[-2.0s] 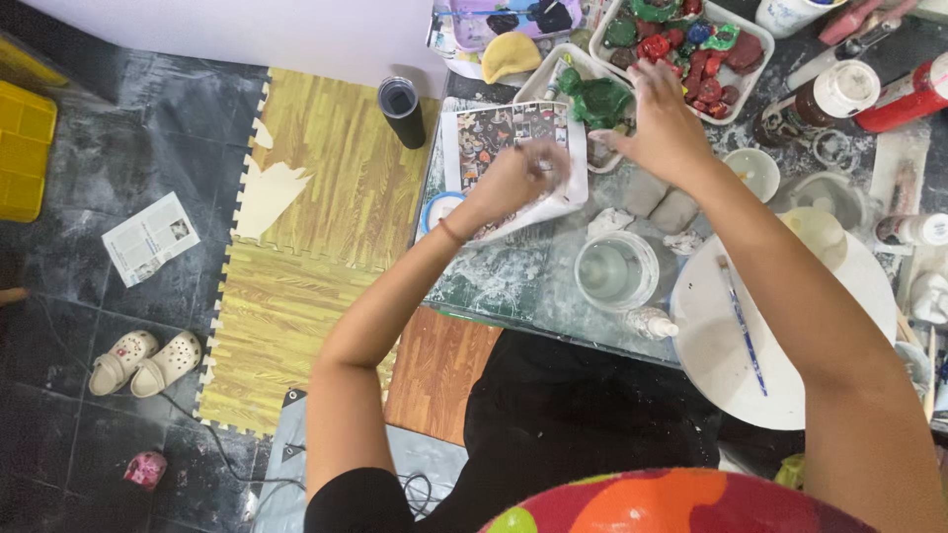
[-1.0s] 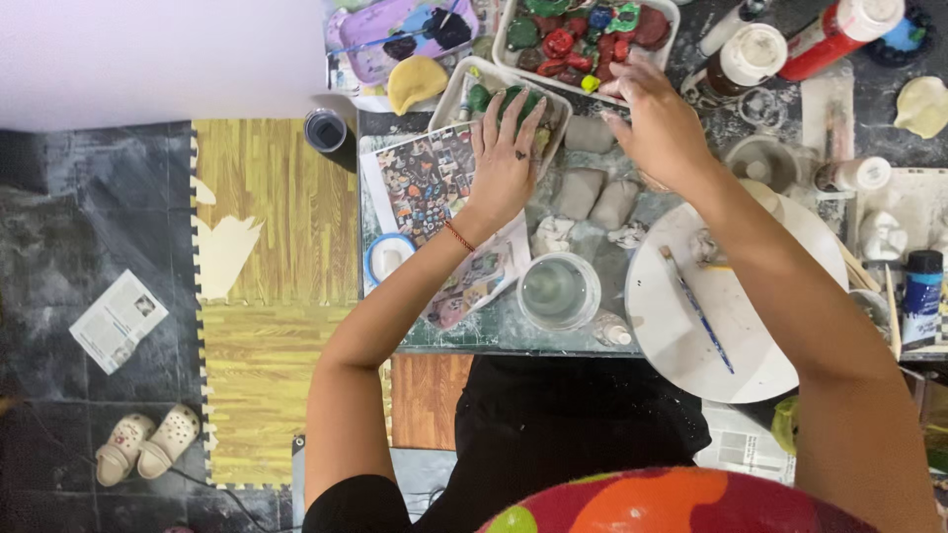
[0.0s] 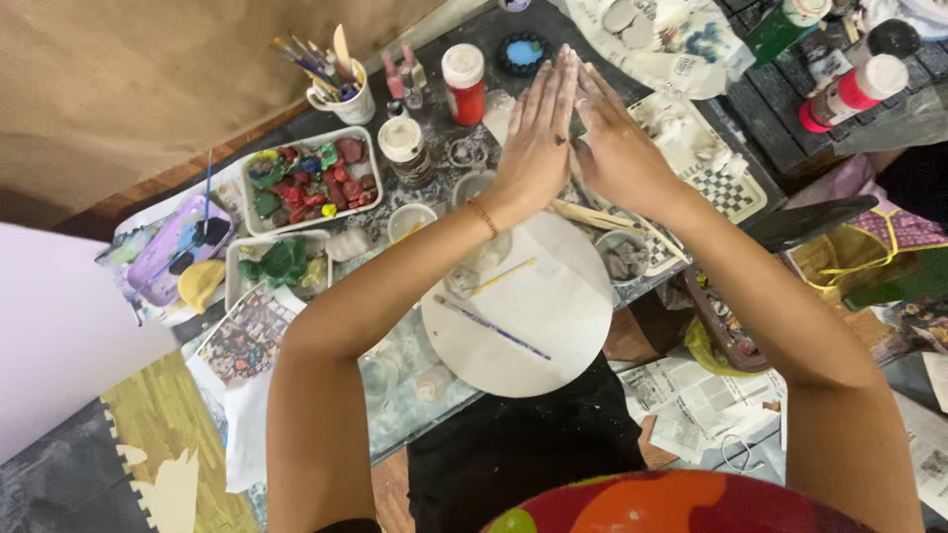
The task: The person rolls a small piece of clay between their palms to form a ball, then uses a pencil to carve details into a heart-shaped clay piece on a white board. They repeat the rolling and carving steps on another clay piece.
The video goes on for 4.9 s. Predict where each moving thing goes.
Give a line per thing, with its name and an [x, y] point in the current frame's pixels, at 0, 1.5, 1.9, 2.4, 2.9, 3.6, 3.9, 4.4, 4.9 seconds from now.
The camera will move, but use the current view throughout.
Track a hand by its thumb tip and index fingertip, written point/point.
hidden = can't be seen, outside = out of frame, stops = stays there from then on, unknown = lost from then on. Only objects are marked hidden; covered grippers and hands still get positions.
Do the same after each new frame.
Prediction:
round gray clay disc: [619, 16] [619, 16] [619, 16] outside [649, 5] outside outside [577, 348] [554, 378]
heart-shaped gray clay piece: [638, 31] [638, 31] [638, 31] outside [668, 18] outside outside [632, 276] [594, 327]
left hand: [556, 131]/[569, 54] [629, 138]/[644, 43] [649, 49]/[654, 14] [653, 12]/outside [639, 8]/outside [657, 6]/outside [638, 22]/outside [600, 395]/[576, 320] [572, 407]/[540, 344]
right hand: [579, 149]/[575, 78] [656, 144]/[655, 58] [692, 58]/[691, 33] [666, 16]/outside [653, 36]/outside outside [685, 20]/outside [613, 317]/[628, 252] [575, 360]/[586, 343]

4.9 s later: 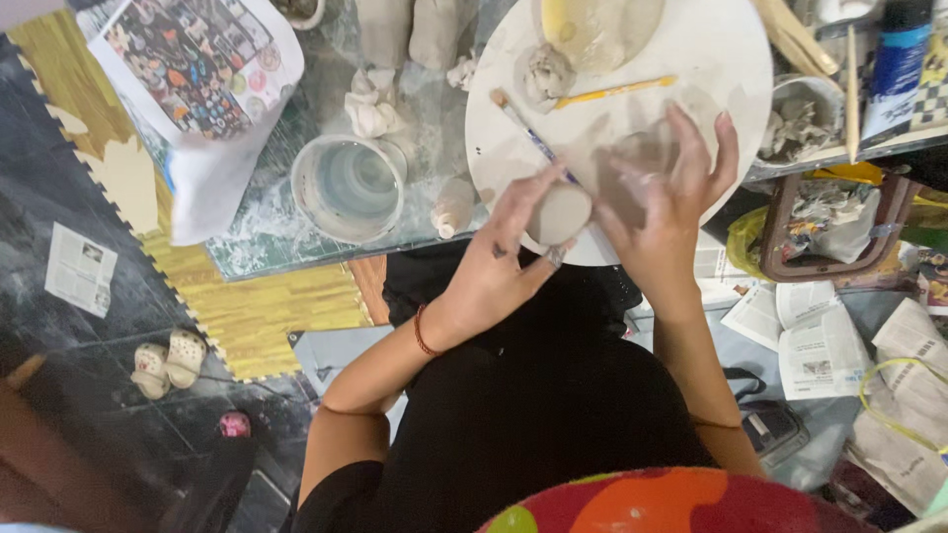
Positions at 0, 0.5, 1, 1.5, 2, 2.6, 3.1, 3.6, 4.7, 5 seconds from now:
round gray clay disc: [560, 213] [566, 178] [581, 175] [555, 178] [559, 173] [586, 162] [590, 173] [596, 174] [589, 166] [586, 168]
heart-shaped gray clay piece: [641, 166] [658, 120] stops
yellow pencil-like carving tool: [615, 92] [615, 92] [722, 135] [633, 214] [660, 204] [743, 182] [806, 170] [825, 259] [678, 218] [677, 208]
blue paintbrush: [542, 145] [542, 145] [542, 145] [542, 145] [565, 135] [589, 81] stops
left hand: [566, 250]/[561, 167] [567, 226]/[581, 161] [577, 219]/[576, 158] [571, 223]/[547, 166] [566, 221]/[542, 194] [570, 206]/[560, 196] [582, 214]/[559, 190] [577, 217]/[563, 184] [596, 218]/[564, 169] [598, 215]/[554, 182]
right hand: [593, 193]/[617, 178] [643, 117]/[657, 95] [725, 170]/[732, 151] [627, 197]/[635, 191] [644, 201]/[663, 200] [702, 163]/[715, 149] [806, 166]/[801, 163] [792, 174]/[804, 184] [657, 199]/[685, 198] [658, 193]/[683, 188]

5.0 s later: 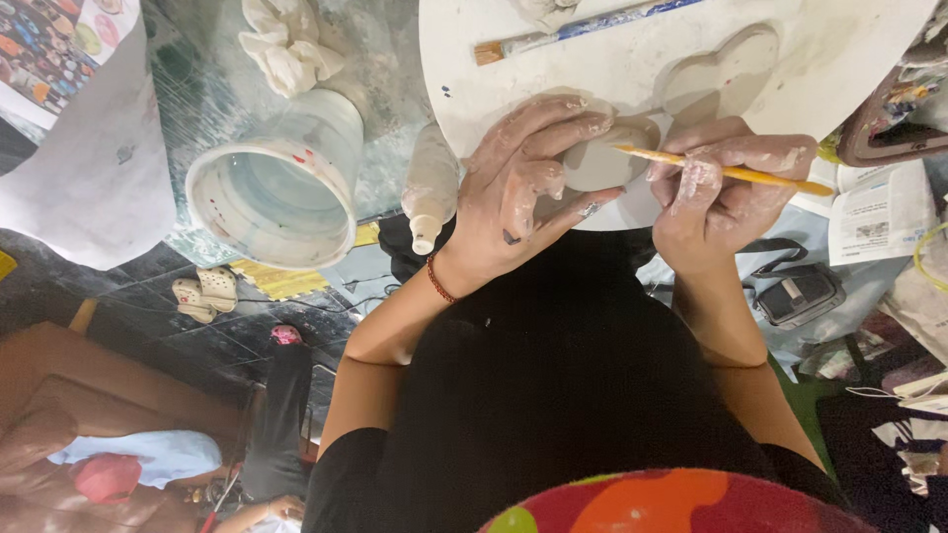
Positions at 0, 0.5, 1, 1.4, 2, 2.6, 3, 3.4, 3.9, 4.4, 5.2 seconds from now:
round gray clay disc: [601, 163] [600, 164] [599, 163] [600, 163] [598, 165] [603, 155] [607, 155] [611, 155] [613, 153] stops
yellow pencil-like carving tool: [721, 169] [717, 171] [713, 173] [713, 175] [710, 179] [676, 232] [643, 225] [637, 229] [641, 229] [619, 226] [635, 224]
left hand: [619, 197]/[558, 174] [619, 195]/[552, 182] [618, 199]/[558, 176] [621, 201]/[564, 174] [622, 199]/[560, 178] [613, 204]/[577, 149] [605, 206]/[583, 142] [605, 206]/[587, 137] [604, 204]/[592, 137] [610, 212]/[584, 151] [604, 203]/[582, 153]
right hand: [697, 162]/[731, 146] [692, 166]/[723, 151] [688, 163]/[723, 149] [683, 165]/[724, 150] [680, 169]/[714, 158] [653, 224]/[671, 220] [613, 215]/[658, 215] [599, 218]/[647, 215] [603, 211]/[651, 214] [579, 201]/[609, 198] [595, 201]/[625, 201]

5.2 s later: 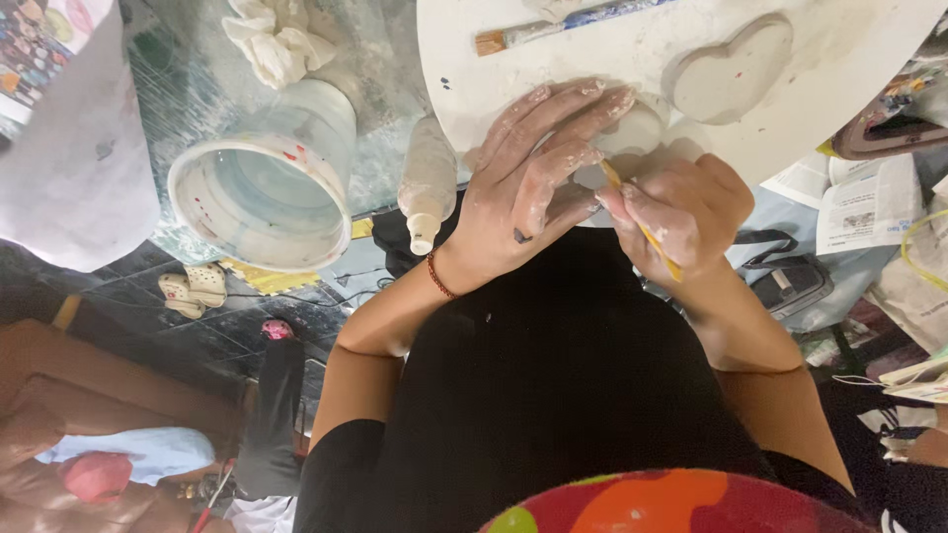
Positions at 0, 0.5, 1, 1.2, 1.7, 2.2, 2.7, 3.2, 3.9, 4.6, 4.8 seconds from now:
yellow pencil-like carving tool: [641, 219] [656, 228] [639, 219] [649, 220] [644, 222] [644, 222] [654, 227] [650, 221] [640, 223] [712, 238] [727, 288]
small gray clay lump: hidden hidden hidden hidden hidden hidden hidden hidden [594, 165] [517, 229] [517, 223]
left hand: [609, 197]/[590, 145] [614, 197]/[586, 144] [616, 196]/[590, 142] [613, 191]/[590, 133] [608, 187]/[590, 139] [613, 186]/[600, 113] [597, 186]/[614, 124] [601, 184]/[616, 115] [603, 188]/[583, 142] [506, 227]/[537, 204] [514, 222]/[530, 218]
right hand: [601, 194]/[632, 195] [640, 237]/[657, 232] [600, 192]/[628, 200] [618, 218]/[642, 224] [608, 214]/[638, 218] [627, 232]/[650, 229] [629, 225]/[652, 232] [622, 201]/[646, 217] [623, 206]/[637, 218] [679, 207]/[688, 199] [702, 212]/[700, 208]

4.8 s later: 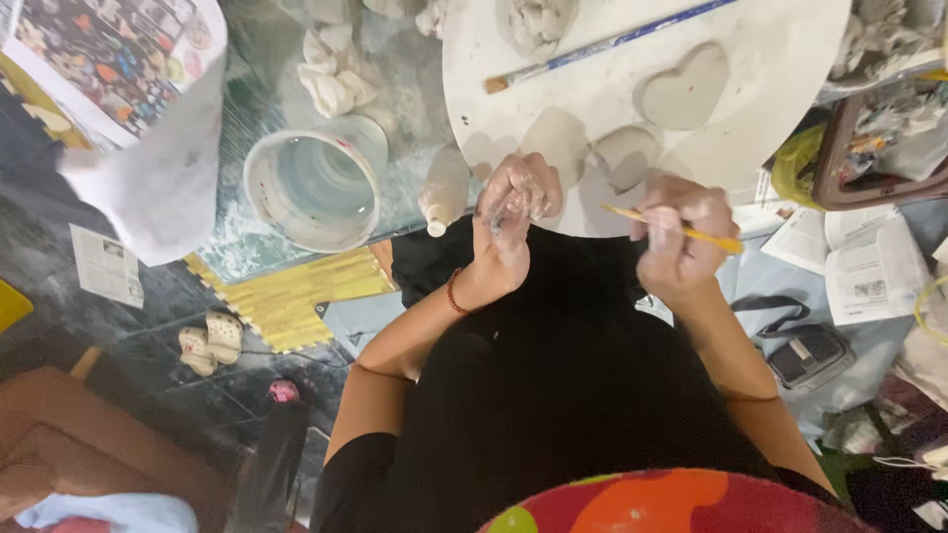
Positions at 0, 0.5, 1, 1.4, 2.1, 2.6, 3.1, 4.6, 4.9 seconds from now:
yellow pencil-like carving tool: [674, 227] [808, 151] outside stops
small gray clay lump: [514, 204] [528, 212] [575, 257] hidden hidden hidden outside [562, 459] [579, 458]
left hand: [509, 198]/[527, 204] [517, 191]/[543, 199] [596, 260]/[608, 152] [556, 309]/[604, 170] unknown
right hand: [676, 199]/[678, 200] [758, 96]/[799, 56] [688, 301]/[698, 195] [549, 392]/[546, 335] outside outside unknown

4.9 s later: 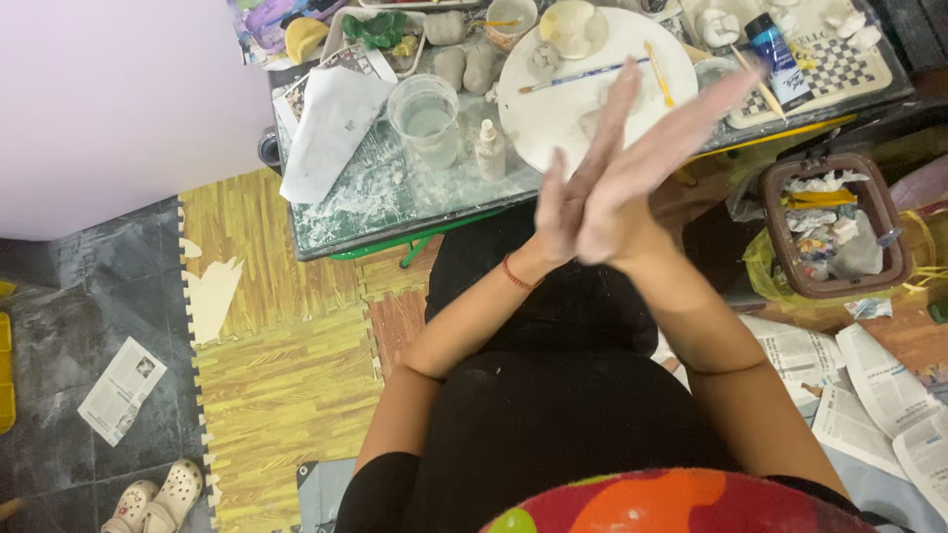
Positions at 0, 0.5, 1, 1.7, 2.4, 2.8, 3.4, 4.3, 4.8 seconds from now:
small gray clay lump: [586, 196] [599, 199] [596, 197] [581, 221] [559, 229] [571, 221] [571, 228] [575, 235] [569, 231]
left hand: [554, 155]/[611, 76] [534, 164]/[579, 74] [531, 176]/[564, 88] [539, 154]/[574, 92] [497, 168]/[522, 90] [499, 167]/[538, 87] [521, 187]/[535, 89] [537, 204]/[548, 94] [560, 231]/[544, 107]
right hand: [605, 237]/[727, 132] [611, 249]/[714, 137] [569, 223]/[638, 114] [576, 273]/[680, 168] [565, 289]/[633, 200] [592, 272]/[679, 152] [619, 298]/[666, 175] [613, 314]/[665, 201] [601, 301]/[647, 196]

